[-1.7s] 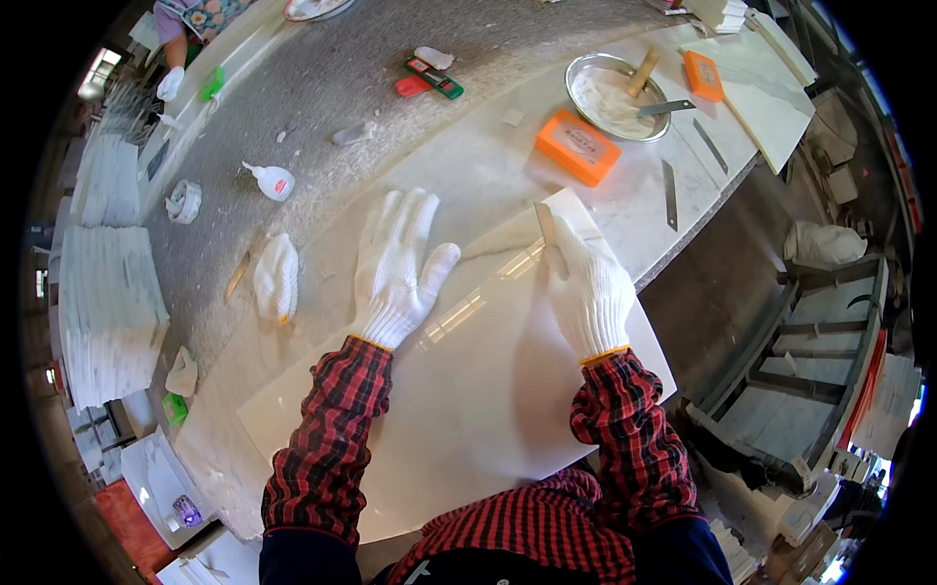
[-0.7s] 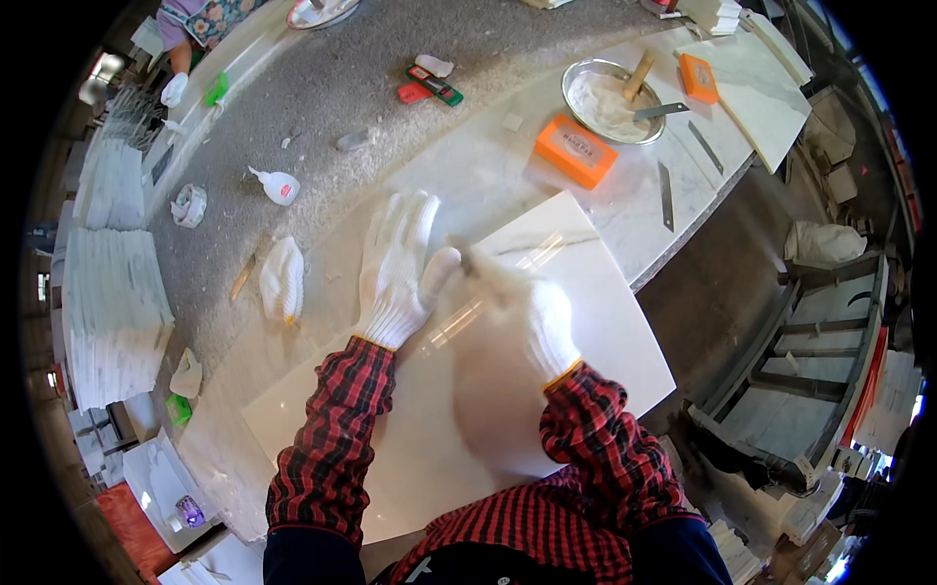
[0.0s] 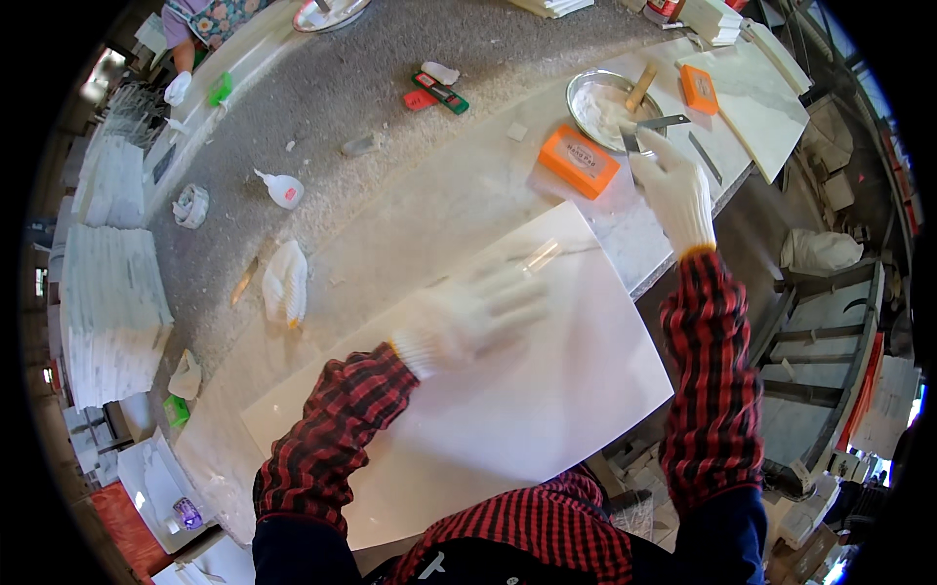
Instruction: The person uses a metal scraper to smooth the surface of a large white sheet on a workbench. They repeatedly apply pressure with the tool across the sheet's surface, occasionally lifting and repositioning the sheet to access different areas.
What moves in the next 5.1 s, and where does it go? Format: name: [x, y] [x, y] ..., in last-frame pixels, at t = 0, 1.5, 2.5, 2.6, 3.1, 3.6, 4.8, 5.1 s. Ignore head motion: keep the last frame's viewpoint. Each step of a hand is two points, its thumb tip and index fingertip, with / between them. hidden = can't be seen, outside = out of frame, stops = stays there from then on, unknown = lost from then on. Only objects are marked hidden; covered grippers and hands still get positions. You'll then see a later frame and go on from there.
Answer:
metal scraper blade: [630, 140] [622, 141] [622, 141] [622, 141] [622, 141] [622, 141] [622, 141] [624, 166]
left hand: [513, 337]/[537, 300] [380, 374]/[349, 346] [390, 380]/[357, 353] [392, 379]/[358, 352] [386, 382]/[358, 358] [387, 385]/[357, 359] [395, 378]/[359, 355] [396, 380]/[357, 357]
right hand: [636, 158]/[635, 139] [622, 306]/[616, 301] [548, 227]/[625, 194] [546, 227]/[621, 192] [571, 230]/[617, 196] [554, 279]/[622, 239] [656, 180]/[671, 162] [598, 120]/[611, 115]

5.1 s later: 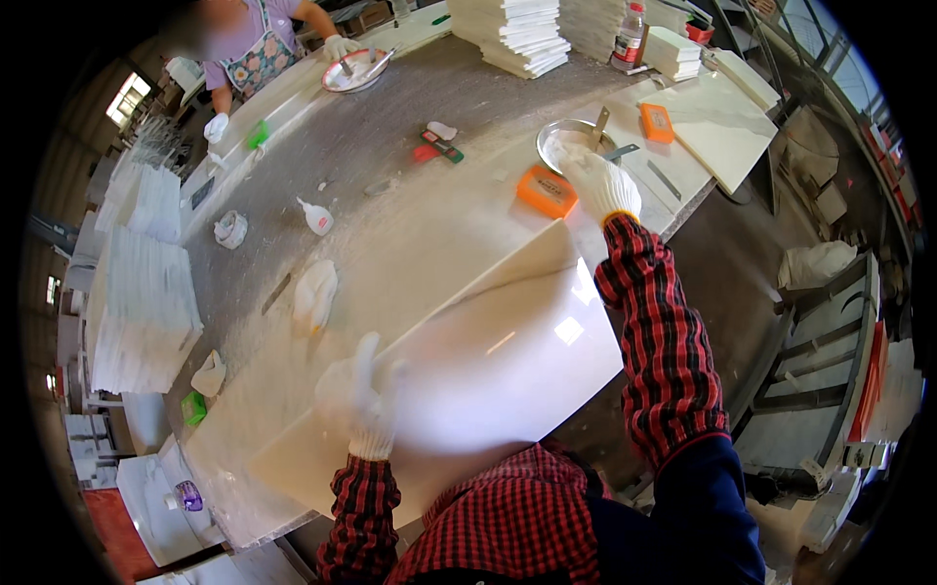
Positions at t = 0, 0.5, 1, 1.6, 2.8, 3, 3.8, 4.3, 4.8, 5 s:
metal scraper blade: [582, 189] [583, 223] [538, 261] [513, 251] [406, 368] [410, 363] [390, 344] [537, 252] [604, 254] [554, 286]
left hand: [403, 361]/[372, 339] [396, 362]/[372, 342] [397, 361]/[375, 337] [394, 362]/[376, 340] [388, 348]/[363, 320] [385, 346]/[367, 325] [363, 321]/[376, 325] [387, 338]/[386, 337] [507, 285]/[498, 229] [505, 279]/[489, 227]
right hand: [564, 158]/[579, 154] [595, 241]/[601, 216] [544, 292]/[551, 269] [523, 282]/[530, 252] [418, 390]/[408, 354] [423, 383]/[412, 356] [399, 364]/[395, 332] [528, 275]/[521, 271] [592, 279]/[576, 284] [563, 309]/[550, 323]

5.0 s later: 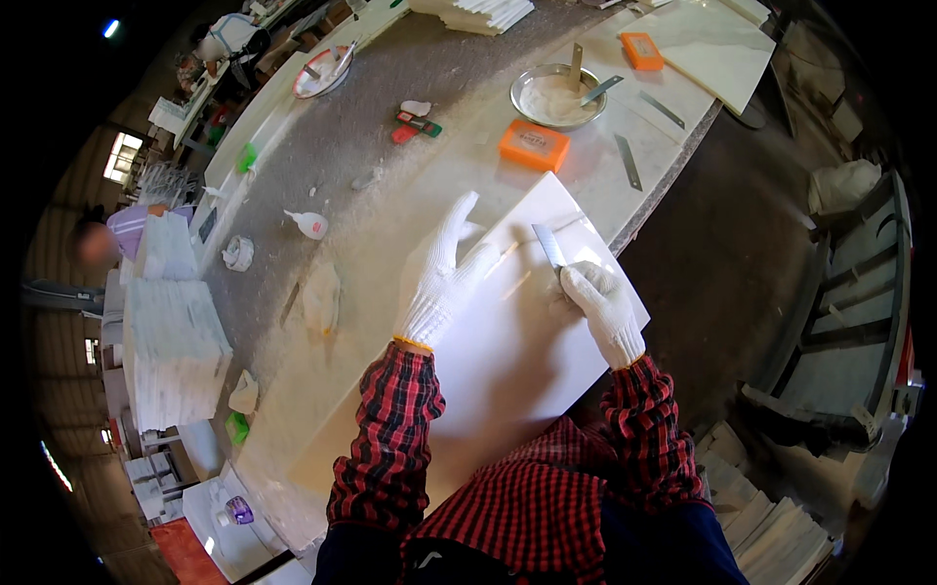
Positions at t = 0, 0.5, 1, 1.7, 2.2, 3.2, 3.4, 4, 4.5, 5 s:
large white marble sheet: [471, 351] [472, 348] [472, 349] [472, 360] [481, 358] [485, 363] [488, 365] [486, 366] [490, 366] [484, 361]
metal scraper blade: [549, 247] [530, 249] [535, 243] [625, 226] [645, 209] [609, 209] [522, 220] [507, 212] [507, 227] [559, 281]
left hand: [493, 249]/[467, 198] [495, 247]/[468, 200] [496, 250]/[468, 202] [458, 202]/[447, 177] [457, 210]/[453, 188] [459, 216]/[459, 197] [457, 214]/[454, 195] [457, 215]/[452, 194] [444, 216]/[439, 195] [436, 210]/[436, 194]
right hand: [566, 269]/[556, 287] [551, 267]/[551, 293] [555, 261]/[550, 285] [623, 251]/[607, 255] [646, 231]/[635, 229] [620, 236]/[617, 234] [538, 245]/[538, 228] [521, 236]/[510, 207] [516, 254]/[509, 236] [570, 306]/[571, 280]

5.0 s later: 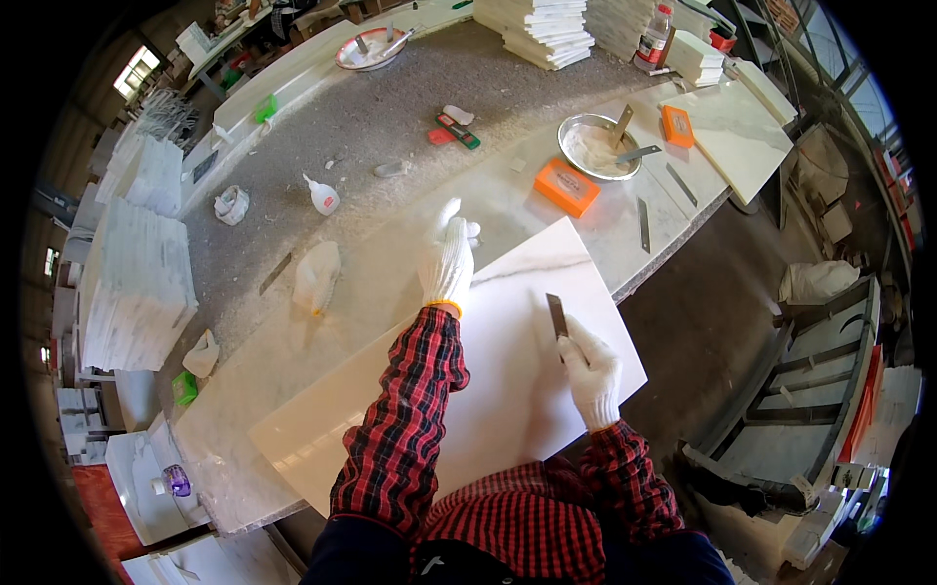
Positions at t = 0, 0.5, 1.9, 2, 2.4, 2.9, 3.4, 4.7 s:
metal scraper blade: [558, 317] [611, 202] [608, 176] [597, 194] [554, 247] [546, 251] [575, 190] [530, 266]
left hand: [460, 221]/[459, 205] [491, 225]/[491, 212] [489, 233]/[490, 226] stops
right hand: [563, 342]/[569, 319] [632, 217]/[624, 208] [629, 187]/[616, 180] [621, 201]/[609, 197] [580, 247]/[573, 243] [574, 250]/[569, 244] [611, 206]/[599, 204] [542, 294]/[544, 275]

